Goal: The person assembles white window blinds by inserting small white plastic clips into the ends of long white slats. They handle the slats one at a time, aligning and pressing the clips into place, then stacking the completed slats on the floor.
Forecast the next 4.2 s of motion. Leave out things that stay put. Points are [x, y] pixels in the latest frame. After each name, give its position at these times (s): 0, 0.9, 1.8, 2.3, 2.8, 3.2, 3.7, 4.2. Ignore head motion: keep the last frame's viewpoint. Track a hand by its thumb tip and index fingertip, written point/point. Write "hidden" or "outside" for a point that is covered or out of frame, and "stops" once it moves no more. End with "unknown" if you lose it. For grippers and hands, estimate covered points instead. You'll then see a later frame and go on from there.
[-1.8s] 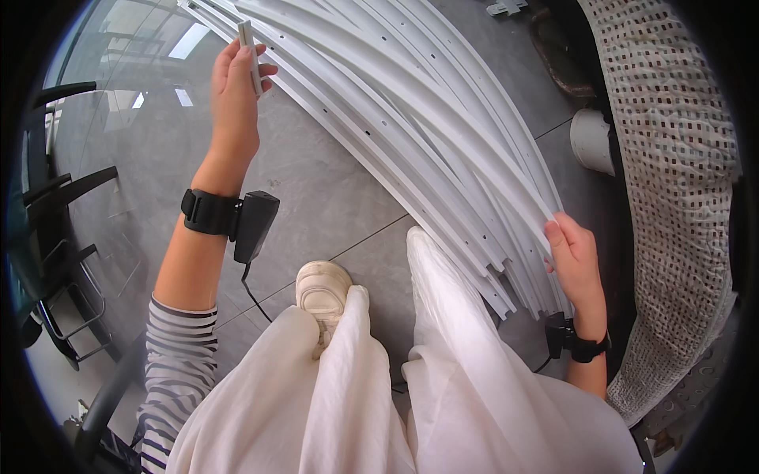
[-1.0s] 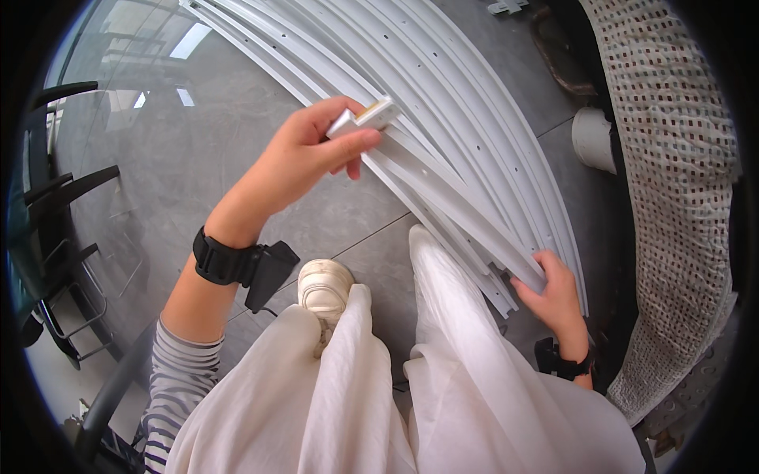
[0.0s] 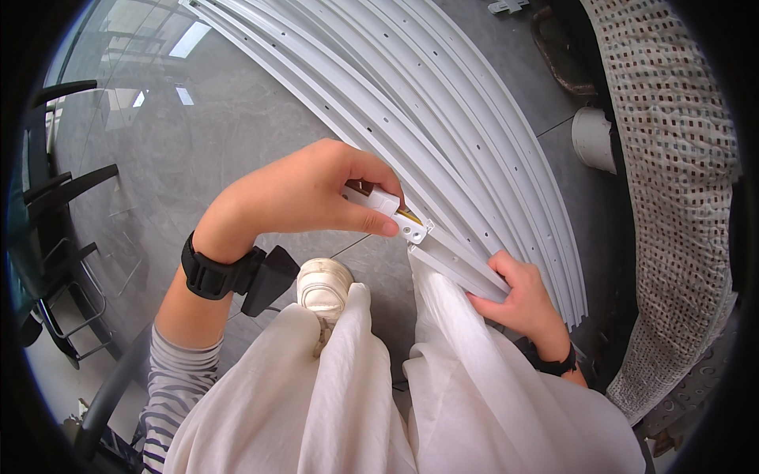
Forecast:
long white slat: [477, 273] [468, 280] [472, 244] [430, 170] [341, 153] stops
small white plastic clip: [387, 210] [397, 227] [403, 181] [295, 42] [148, 4] stops
left hand: [390, 233]/[391, 206] [402, 251]/[395, 221] [410, 193]/[405, 144] [380, 104]/[367, 118] [262, 15]/[254, 3] [347, 83]/[349, 41] [409, 66]/[417, 30] outside
right hand: [468, 298]/[490, 278] [457, 300]/[482, 280] [457, 260]/[479, 239] [461, 200]/[476, 144] [516, 177]/[528, 146] [516, 138]/[526, 130] [530, 137]/[542, 133] [559, 229]/[556, 221]

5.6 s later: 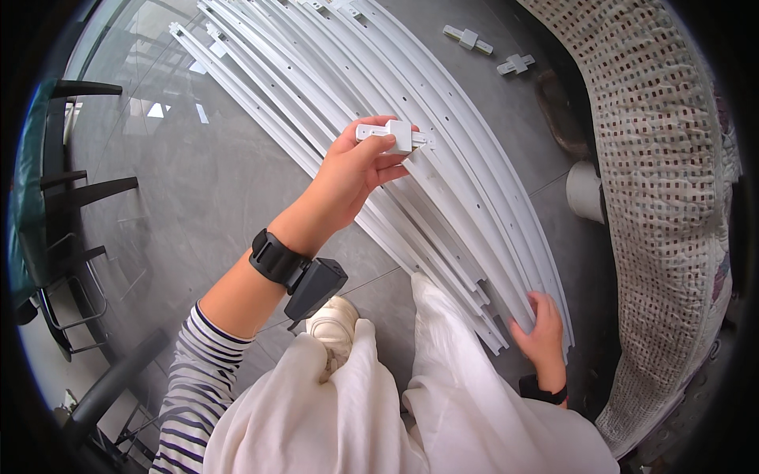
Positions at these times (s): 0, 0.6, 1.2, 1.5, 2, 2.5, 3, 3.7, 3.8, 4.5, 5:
long white slat: [468, 225] [470, 277] [469, 282] [466, 285] [470, 281] [469, 281] [467, 284] [461, 286] [462, 287] [453, 251] [356, 206]
small white plastic clip: [394, 137] [397, 198] [396, 215] [378, 193] [397, 205] [404, 215] [408, 216] [400, 225] [410, 234] [379, 172] hidden
left hand: [388, 139]/[399, 122] [407, 194]/[399, 156] [411, 218]/[416, 201] [406, 186]/[397, 189] [419, 195]/[415, 206] [428, 209]/[424, 208] [433, 203]/[428, 199] [418, 211]/[414, 208] [426, 218]/[418, 213] [412, 197]/[408, 200] [261, 67]/[254, 64]
right hand: [512, 319]/[528, 294] [464, 294]/[476, 260] [460, 297]/[472, 262] [458, 299]/[468, 264] [460, 294]/[476, 260] [458, 296]/[474, 260] [454, 296]/[472, 260] [447, 297]/[465, 264] [445, 294]/[463, 261] [460, 272]/[478, 237] [524, 221]/[536, 196]

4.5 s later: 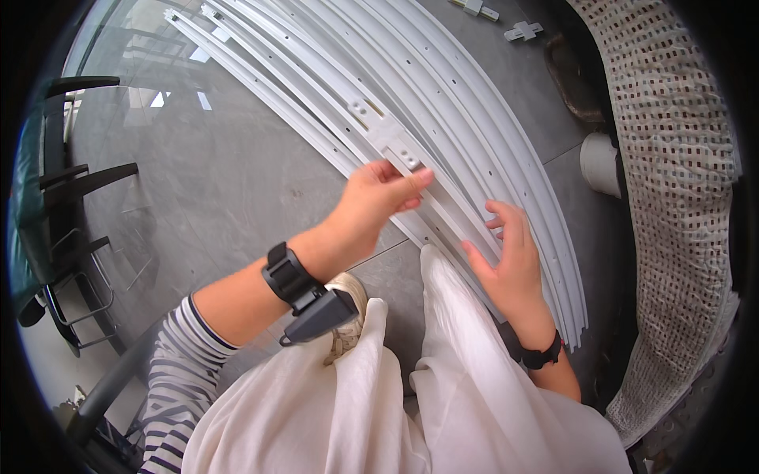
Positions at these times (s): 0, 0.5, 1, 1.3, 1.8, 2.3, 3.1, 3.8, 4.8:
long white slat: [465, 223] [360, 175] hidden hidden hidden hidden hidden hidden hidden
long white slat: [516, 128] [516, 128] [508, 103] [522, 102] [531, 118] [477, 176] [480, 263] [483, 274] [480, 279]
small white plastic clip: [474, 6] [474, 6] [474, 6] [482, 11] [503, 43] [353, 104] [443, 194] [426, 218] [424, 216]
left hand: [421, 162]/[416, 166] [258, 37]/[251, 36] [416, 6]/outside [473, 21]/[482, 8] [477, 61]/[487, 35] [384, 112]/[368, 93] [444, 210]/[452, 188] [424, 234]/[431, 211] [431, 233]/[431, 214]
right hand: [472, 244]/[492, 205] [539, 192]/[552, 166] [530, 169]/[540, 160] [538, 181]/[547, 172] [546, 226]/[555, 214] [525, 314]/[539, 301] [472, 281]/[487, 251] [467, 290]/[485, 260] [466, 294]/[484, 264]

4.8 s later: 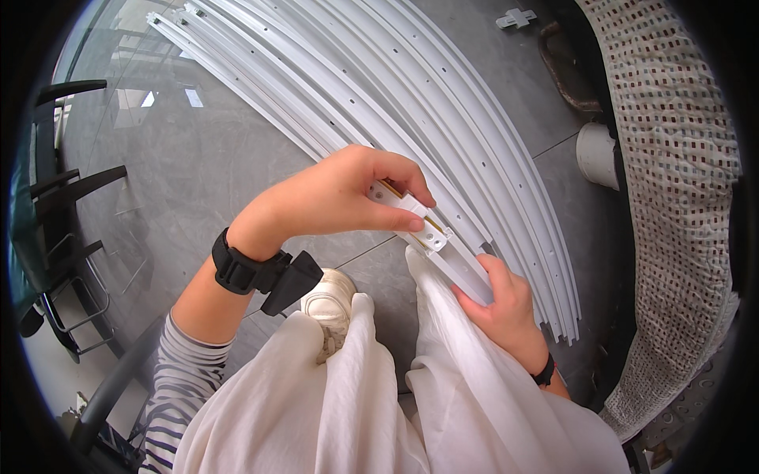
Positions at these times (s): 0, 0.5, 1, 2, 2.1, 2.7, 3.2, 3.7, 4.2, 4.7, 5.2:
long white slat: [472, 276] [468, 285] [468, 288] [458, 217] [423, 184] [393, 140] stops
small white plastic clip: [410, 213] [421, 237] [421, 243] [369, 133] [300, 79] [157, 23] stops
long white slat: [504, 121] [504, 121] [504, 121] [504, 121] [504, 121] [504, 121] [504, 121] [504, 121] [493, 105] [499, 111] [474, 234]
small white plastic clip: [515, 19] [515, 19] [515, 19] [515, 19] [515, 19] [515, 19] [518, 16] [472, 21] [377, 47] [277, 62] [355, 136]
left hand: [419, 230]/[419, 209] [424, 247]/[416, 223] [424, 255]/[413, 230] [417, 176]/[412, 185] [333, 109]/[333, 124] [277, 37]/[270, 10] [492, 43]/[511, 32] [504, 34]/[504, 11] [377, 56]/[359, 50] [288, 33]/[305, 49] [396, 148]/[384, 150]
right hand: [459, 290]/[477, 259] [454, 297]/[474, 267] [455, 299]/[473, 271] [464, 237]/[478, 189] [483, 234]/[498, 190] [524, 157]/[529, 141] [515, 157]/[519, 151] [519, 170]/[522, 167] [529, 203]/[539, 189] [559, 274]/[569, 264] [513, 318]/[527, 302]

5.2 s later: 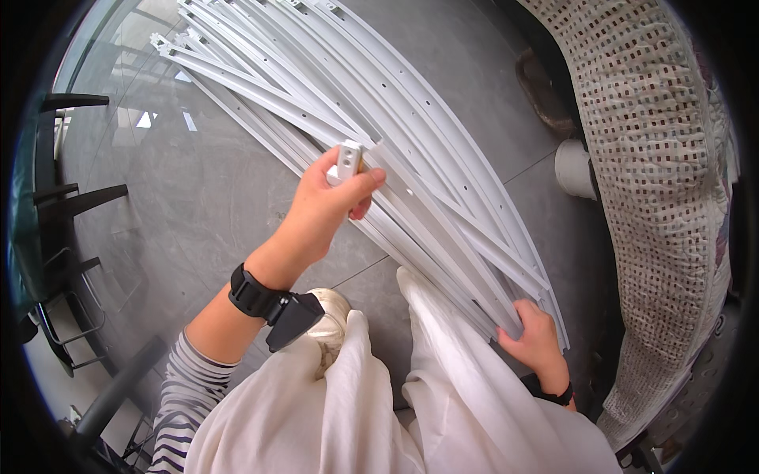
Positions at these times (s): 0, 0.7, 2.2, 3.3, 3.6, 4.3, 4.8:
long white slat: [457, 249] [453, 303] [438, 321] [444, 315] stops
small white plastic clip: [346, 165] [398, 253] [407, 293] [412, 287] [356, 227] [402, 277] [404, 277]
left hand: [383, 174]/[372, 177] [401, 271]/[405, 241] [408, 307]/[402, 277] [414, 302]/[404, 275] [364, 244]/[352, 214] [408, 290]/[402, 265] [406, 289]/[402, 263]
right hand: [501, 329]/[514, 312] [442, 321]/[466, 304] [429, 339]/[454, 321] [436, 330]/[458, 312] [450, 331]/[469, 315] [438, 331]/[464, 311] [436, 330]/[464, 311]

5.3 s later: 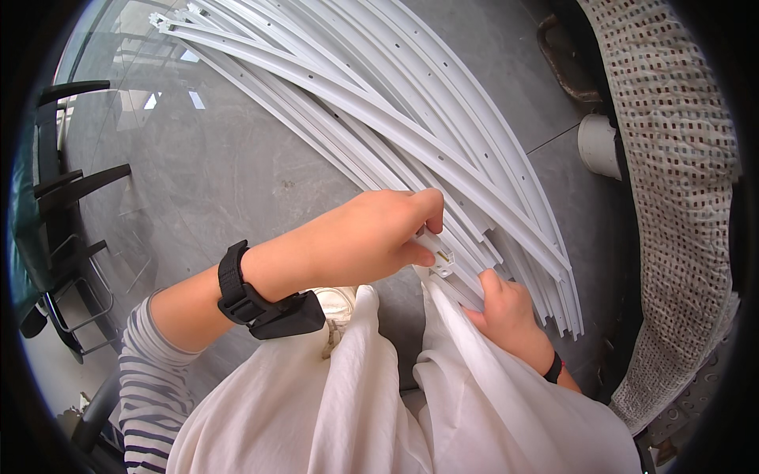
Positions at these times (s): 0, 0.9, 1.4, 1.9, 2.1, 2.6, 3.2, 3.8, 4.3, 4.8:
long white slat: [467, 292] [473, 258] [483, 250] [469, 252] [468, 229] [450, 246] [484, 245] [482, 247] [401, 196] [419, 222]
small white plastic clip: [432, 249] [434, 209] [449, 196] [425, 197] [395, 133] hidden hidden hidden hidden hidden
left hand: [427, 260]/[424, 232] [434, 217]/[427, 183] [410, 160]/[412, 170] [424, 180]/[420, 188] [373, 114]/[377, 128] unknown
right hand: [450, 307]/[482, 291] [459, 269]/[480, 249] [468, 259]/[487, 227] [455, 260]/[476, 234] [461, 260]/[483, 237] [446, 266]/[472, 251] [471, 262]/[494, 237] [467, 266]/[490, 234] [486, 300]/[500, 280] [486, 275]/[504, 248]

